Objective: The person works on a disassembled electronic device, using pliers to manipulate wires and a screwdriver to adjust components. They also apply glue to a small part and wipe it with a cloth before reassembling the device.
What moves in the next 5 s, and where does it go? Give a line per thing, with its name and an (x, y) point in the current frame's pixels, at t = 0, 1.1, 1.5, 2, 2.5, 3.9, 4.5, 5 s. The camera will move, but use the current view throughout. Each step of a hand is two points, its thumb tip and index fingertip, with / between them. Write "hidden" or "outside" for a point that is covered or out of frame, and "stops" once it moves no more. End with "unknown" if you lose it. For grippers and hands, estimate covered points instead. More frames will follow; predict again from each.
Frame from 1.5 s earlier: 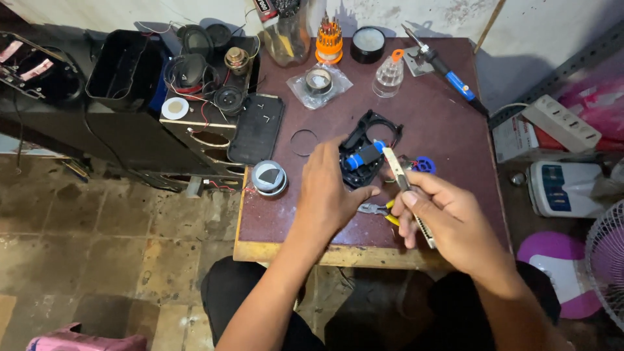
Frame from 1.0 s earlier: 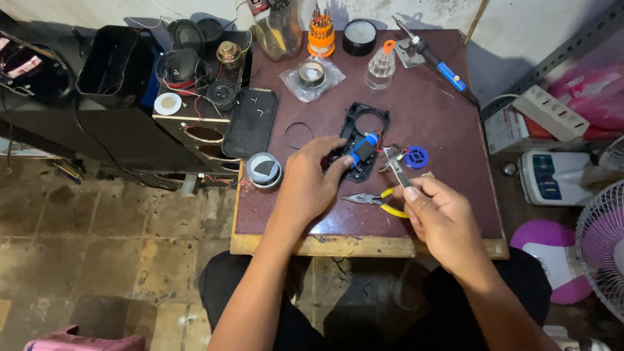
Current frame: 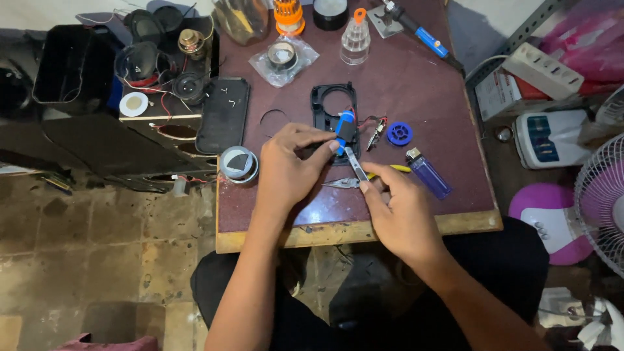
metal utility knife: (360, 173) (351, 173) (350, 174) (353, 177) (354, 176) (334, 199) (335, 196) (383, 194)
right hand: (364, 186)/(361, 169) (357, 185)/(353, 168) (352, 189)/(349, 171) (356, 190)/(355, 170) (359, 189)/(355, 171) (341, 186)/(349, 172) (341, 184)/(350, 169) (383, 187)/(391, 159)

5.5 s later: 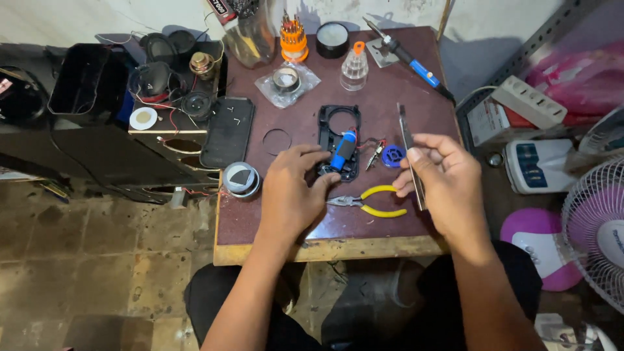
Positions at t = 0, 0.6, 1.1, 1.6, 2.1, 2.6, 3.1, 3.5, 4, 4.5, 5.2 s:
metal utility knife: (410, 157) (417, 148) (403, 162) (444, 140) (426, 141) (423, 140) (417, 143) (416, 143) (418, 142) (383, 136) (386, 106)
small whitish strip of dried glue: hidden hidden (367, 172) (412, 141) (406, 147) (406, 146) (405, 147) (405, 148) hidden hidden hidden
left hand: (338, 177)/(330, 157) (329, 167)/(330, 160) (361, 175)/(363, 170) (351, 174)/(335, 148) (334, 171)/(327, 157) (323, 165)/(319, 154) (324, 158)/(317, 151) (328, 156)/(315, 153) (330, 162)/(320, 154) (341, 168)/(328, 154) (324, 157)/(323, 142)
right hand: (415, 153)/(413, 138) (420, 147)/(418, 133) (385, 173)/(386, 156) (416, 147)/(418, 145) (414, 155)/(415, 149) (412, 155)/(416, 147) (409, 156)/(412, 148) (409, 156)/(412, 149) (407, 152)/(411, 149) (368, 155)/(376, 147) (378, 126)/(384, 124)

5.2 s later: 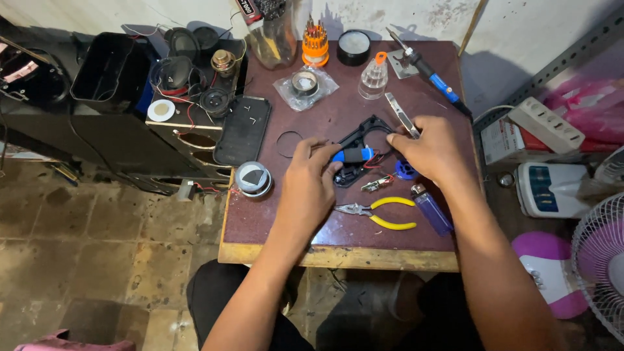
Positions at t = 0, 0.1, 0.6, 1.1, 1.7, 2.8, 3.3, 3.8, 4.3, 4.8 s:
metal utility knife: (403, 117) (406, 114) (412, 111) (409, 115) (407, 116) (416, 113) (423, 108) (428, 134) (397, 195) (382, 256)
black plastic speaker frame with blue battery and wired circuit board: (359, 150) (360, 150) (362, 149) (364, 149) (364, 150) (373, 150) (366, 141) (358, 130) (345, 145) (335, 160)
left hand: (337, 163)/(338, 148) (336, 162)/(341, 146) (327, 166)/(327, 140) (339, 171)/(339, 150) (342, 171)/(341, 153) (352, 164)/(339, 134) (327, 149)/(320, 133) (310, 133)/(318, 123) (292, 128)/(302, 115) (286, 130)/(305, 114)
right hand: (394, 136)/(400, 135) (395, 135)/(401, 136) (400, 136)/(406, 131) (402, 138)/(404, 138) (402, 138)/(404, 140) (412, 133)/(410, 140) (414, 132)/(413, 136) (409, 145)/(415, 142) (377, 182)/(384, 186) (353, 210)/(370, 201)

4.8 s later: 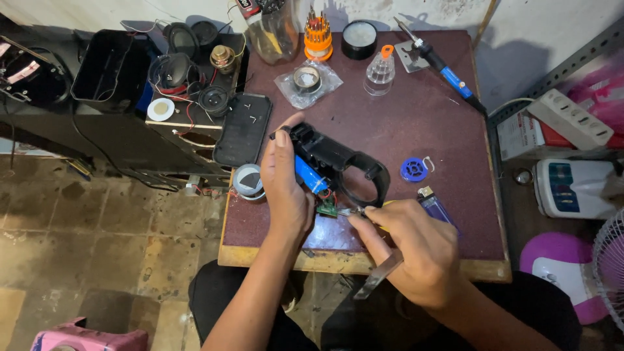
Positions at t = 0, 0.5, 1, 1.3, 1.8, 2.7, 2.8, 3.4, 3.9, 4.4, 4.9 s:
metal utility knife: (380, 273) (397, 250) (376, 200) (364, 202) (348, 202) (352, 206) (350, 204) (358, 210) (349, 209) (356, 209) (362, 211)
black plastic speaker frame with blue battery and wired circuit board: (333, 166) (338, 167) (332, 160) (329, 163) (332, 169) (338, 173) (339, 172) (343, 175) (339, 173) (346, 174) (346, 175)
left hand: (280, 135)/(302, 117) (286, 136)/(302, 118) (280, 136)/(296, 117) (272, 141)/(287, 120) (274, 141)/(292, 120) (288, 144)/(303, 129) (289, 143)/(304, 130) (300, 144)/(313, 133) (296, 143)/(310, 134) (305, 141)/(318, 131) (303, 142)/(319, 125)
right hand: (351, 222)/(369, 212) (387, 257)/(391, 233) (397, 221)/(389, 215) (388, 229)/(378, 223) (367, 232)/(368, 227) (371, 231)/(380, 242) (370, 228)/(379, 241) (376, 235)/(391, 253) (360, 233)/(374, 250) (367, 230)/(381, 249) (377, 239)/(390, 252)

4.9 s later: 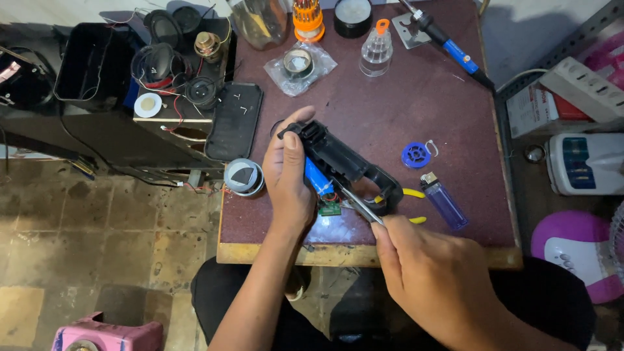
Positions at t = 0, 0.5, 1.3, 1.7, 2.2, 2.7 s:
metal utility knife: (361, 204) (361, 208) (356, 209) (354, 203) (408, 171) (336, 189)
black plastic speaker frame with blue battery and wired circuit board: (341, 166) (340, 166) (339, 165) (342, 166) (338, 155) (336, 154)
left hand: (292, 133)/(311, 113) (288, 132)/(310, 115) (290, 133)/(306, 118) (294, 132)/(309, 118) (289, 126)/(300, 113) (297, 129)/(295, 119)
right hand: (378, 232)/(392, 246) (377, 233)/(391, 250) (370, 234)/(387, 259) (366, 226)/(384, 250) (436, 201)/(418, 186) (332, 199)/(343, 180)

